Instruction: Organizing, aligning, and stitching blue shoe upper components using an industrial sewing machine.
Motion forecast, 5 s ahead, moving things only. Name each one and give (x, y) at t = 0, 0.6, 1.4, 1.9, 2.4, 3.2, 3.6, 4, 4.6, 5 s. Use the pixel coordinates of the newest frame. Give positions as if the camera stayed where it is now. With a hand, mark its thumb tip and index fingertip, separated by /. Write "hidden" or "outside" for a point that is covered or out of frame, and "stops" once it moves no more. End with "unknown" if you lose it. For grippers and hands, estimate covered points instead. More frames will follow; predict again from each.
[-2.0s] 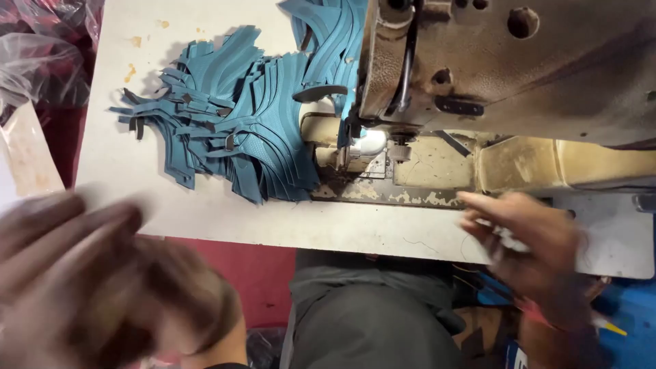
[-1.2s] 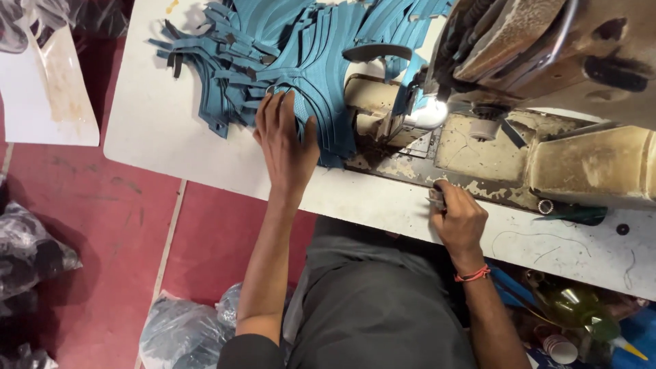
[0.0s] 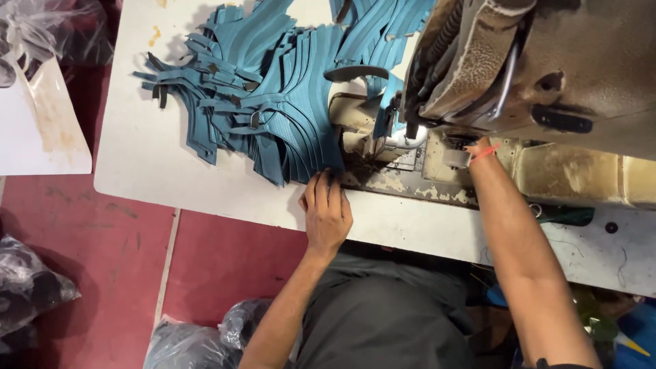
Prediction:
thread snips: hidden hidden (430, 201) (430, 199) (431, 200) (407, 278) (443, 239) (444, 226) (448, 228) hidden
small stack of blue shoe uppers: (297, 105) (297, 105) (297, 105) (308, 128) (322, 150) (294, 233) (376, 206) (381, 206) (390, 215) (388, 209)
left hand: (342, 196)/(336, 179) (335, 188)/(330, 170) (327, 102)/(274, 52) (328, 103)/(277, 46) (340, 105)/(293, 53) (350, 220)/(365, 190) (428, 223)/(426, 212) (414, 233)/(420, 213) (353, 215)/(365, 179) (385, 232)/(374, 193)
right hand: (453, 126)/(463, 112) (449, 130)/(449, 125) (431, 199)/(428, 181) (431, 195)/(428, 179) (433, 198)/(429, 179) (400, 236)/(424, 211) (446, 229)/(445, 192) (433, 220)/(434, 190) (423, 225)/(439, 195) (440, 223)/(453, 178)

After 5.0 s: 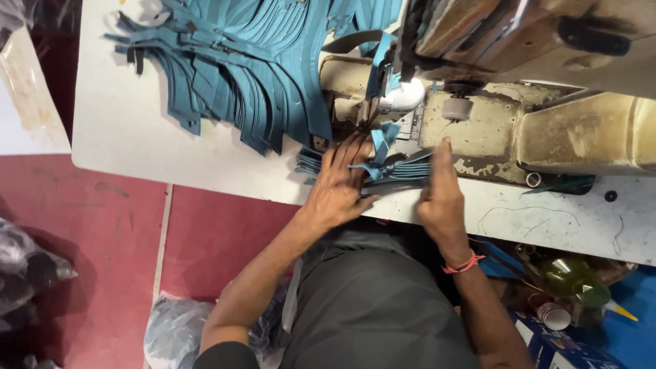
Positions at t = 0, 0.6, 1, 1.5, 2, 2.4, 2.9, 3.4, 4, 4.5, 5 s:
thread snips: hidden hidden hidden hidden (438, 201) (380, 196) (390, 193) (394, 195) (396, 194) (392, 192) (380, 195)
small stack of blue shoe uppers: (377, 170) (378, 174) (394, 176) (391, 164) (325, 197) (335, 151) (346, 159) (344, 158) (344, 159) (343, 157) (338, 155)
thick stack of blue shoe uppers: (272, 74) (272, 74) (272, 74) (272, 74) (272, 74) (272, 74) (272, 74) (254, 61) (243, 66) (239, 56) (240, 56)
left hand: (377, 200)/(365, 159) (367, 199)/(370, 183) (386, 191)/(388, 166) (376, 178)/(382, 151) (345, 208)/(335, 193) (323, 157)/(336, 152) (326, 155)/(331, 160) (316, 57)/(289, 27) (280, 62)/(257, 9) (276, 52)/(248, 3) (283, 59)/(261, 10)
right hand: (433, 190)/(448, 141) (436, 201)/(418, 156) (449, 199)/(448, 147) (453, 171)/(449, 121) (441, 183)/(437, 166) (372, 209)/(363, 180) (376, 196)/(374, 180) (383, 195)/(383, 178) (382, 195)/(383, 178) (380, 193)/(381, 176) (373, 193)/(376, 173)

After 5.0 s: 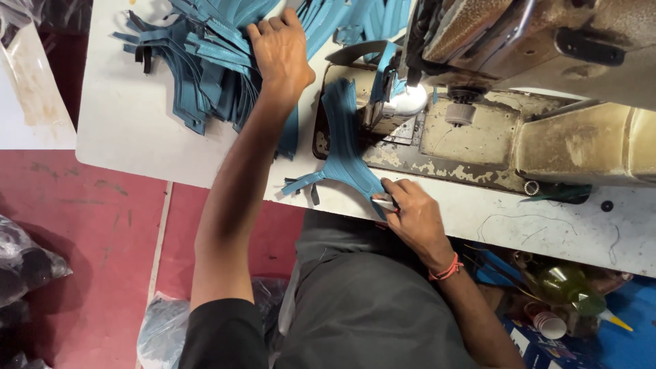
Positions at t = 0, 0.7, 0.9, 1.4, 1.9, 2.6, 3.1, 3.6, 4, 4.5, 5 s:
thread snips: (387, 203) (332, 191) (293, 152) (281, 122) (284, 125) (282, 135) hidden hidden hidden hidden hidden
small stack of blue shoe uppers: (345, 162) (338, 174) stops
thick stack of blue shoe uppers: (256, 62) (230, 140) (229, 148) (224, 141) (234, 140) (237, 155) (244, 163) (226, 162) (240, 163) (242, 162) (242, 172)
left hand: (297, 66)/(279, 18) (273, 137)/(272, 107) (281, 132)/(267, 106) (280, 139)/(271, 111) (274, 173)/(264, 152) (274, 198)/(204, 154) (271, 201)/(244, 185) (257, 191)/(206, 178) (255, 192)/(219, 174) (267, 185)/(216, 168) (266, 183)/(238, 163)
right hand: (380, 201)/(384, 181) (348, 178)/(331, 150) (316, 155)/(294, 117) (299, 121)/(269, 88) (296, 133)/(273, 104) (294, 147)/(268, 115) (287, 137)/(257, 121) (260, 146)/(226, 126) (278, 151)/(239, 126) (261, 171)/(227, 155) (276, 180)/(236, 168)

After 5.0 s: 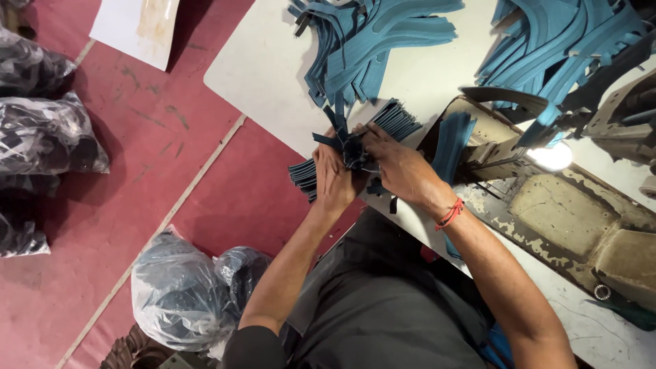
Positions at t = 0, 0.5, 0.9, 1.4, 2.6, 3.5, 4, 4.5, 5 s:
thread snips: hidden hidden (413, 233) (494, 257) (466, 219) (500, 238) stops
thick stack of blue shoe uppers: (354, 146) (336, 136) (362, 167) (452, 196) (456, 189) (450, 182) stops
stack of blue shoe uppers with black tabs: (357, 37) (357, 37) (357, 37) (357, 37) (357, 37) (384, 30) (381, 34) (381, 32) (365, 32)
left hand: (368, 165)/(357, 136) (353, 158)/(333, 133) (375, 189)/(368, 166) (446, 213)/(442, 198) (474, 174)/(451, 131) (387, 27)/(382, 2) (373, 54)/(368, 24) (381, 43)/(371, 10) (411, 52)/(379, 13)
right hand: (383, 167)/(356, 139) (413, 178)/(403, 153) (392, 243)/(413, 186) (464, 252)/(473, 210) (454, 212)/(455, 204) (497, 237)/(509, 218) (497, 236)/(506, 218) (499, 242)/(509, 218) (501, 242)/(509, 219)

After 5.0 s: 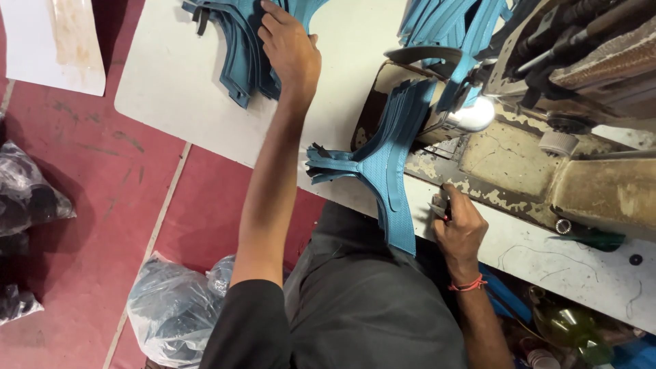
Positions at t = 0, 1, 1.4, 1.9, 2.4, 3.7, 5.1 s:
thread snips: (442, 206) (443, 209) (441, 208) (440, 207) (453, 212) hidden hidden
stack of blue shoe uppers with black tabs: (258, 26) (263, 25) (257, 26) (244, 21) (264, 57) (259, 125) (241, 110)
left hand: (315, 35)/(264, 3) (292, 42)/(253, 21) (278, 34)/(236, 10) (251, 49)/(205, 13) (246, 91)/(224, 52) (282, 169)/(226, 120) (284, 149)/(205, 112)
right hand: (446, 210)/(447, 186) (444, 208)/(447, 188) (441, 202)/(445, 187) (442, 210)/(445, 187) (443, 207)/(445, 189) (298, 153)/(260, 89) (265, 127)/(225, 94)

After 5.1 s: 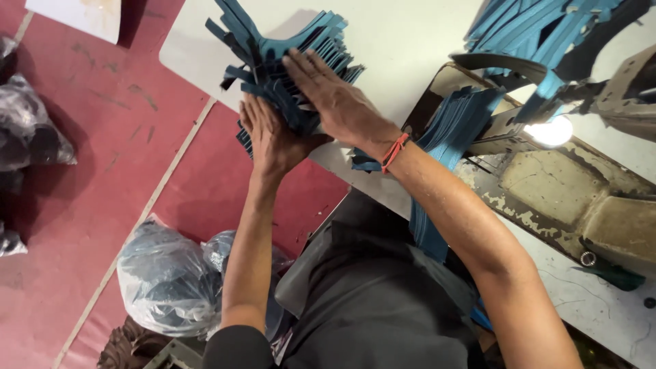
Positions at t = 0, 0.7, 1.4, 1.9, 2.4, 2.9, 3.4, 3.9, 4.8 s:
thread snips: hidden hidden (516, 236) (500, 230) (523, 235) (551, 224) (532, 184) (604, 227) (550, 218)
stack of blue shoe uppers with black tabs: (292, 87) (292, 89) (349, 90) (357, 95) stops
single blue shoe upper: hidden hidden hidden hidden (454, 180) (502, 189) (489, 174) (496, 165) (490, 167)
left hand: (328, 134)/(260, 82) (320, 123)/(275, 77) (362, 98)/(350, 76) (385, 118)/(355, 138) (494, 126)/(491, 81) (529, 158)/(525, 147) (527, 124)/(512, 131) (534, 117)/(521, 124) (534, 115)/(516, 124)
right hand: (318, 109)/(288, 68) (363, 96)/(335, 56) (499, 212)/(497, 189) (488, 217)/(489, 195) (506, 220)/(511, 200) (531, 200)/(525, 184) (511, 162)/(495, 178) (561, 205)/(573, 191) (538, 230)/(556, 199)

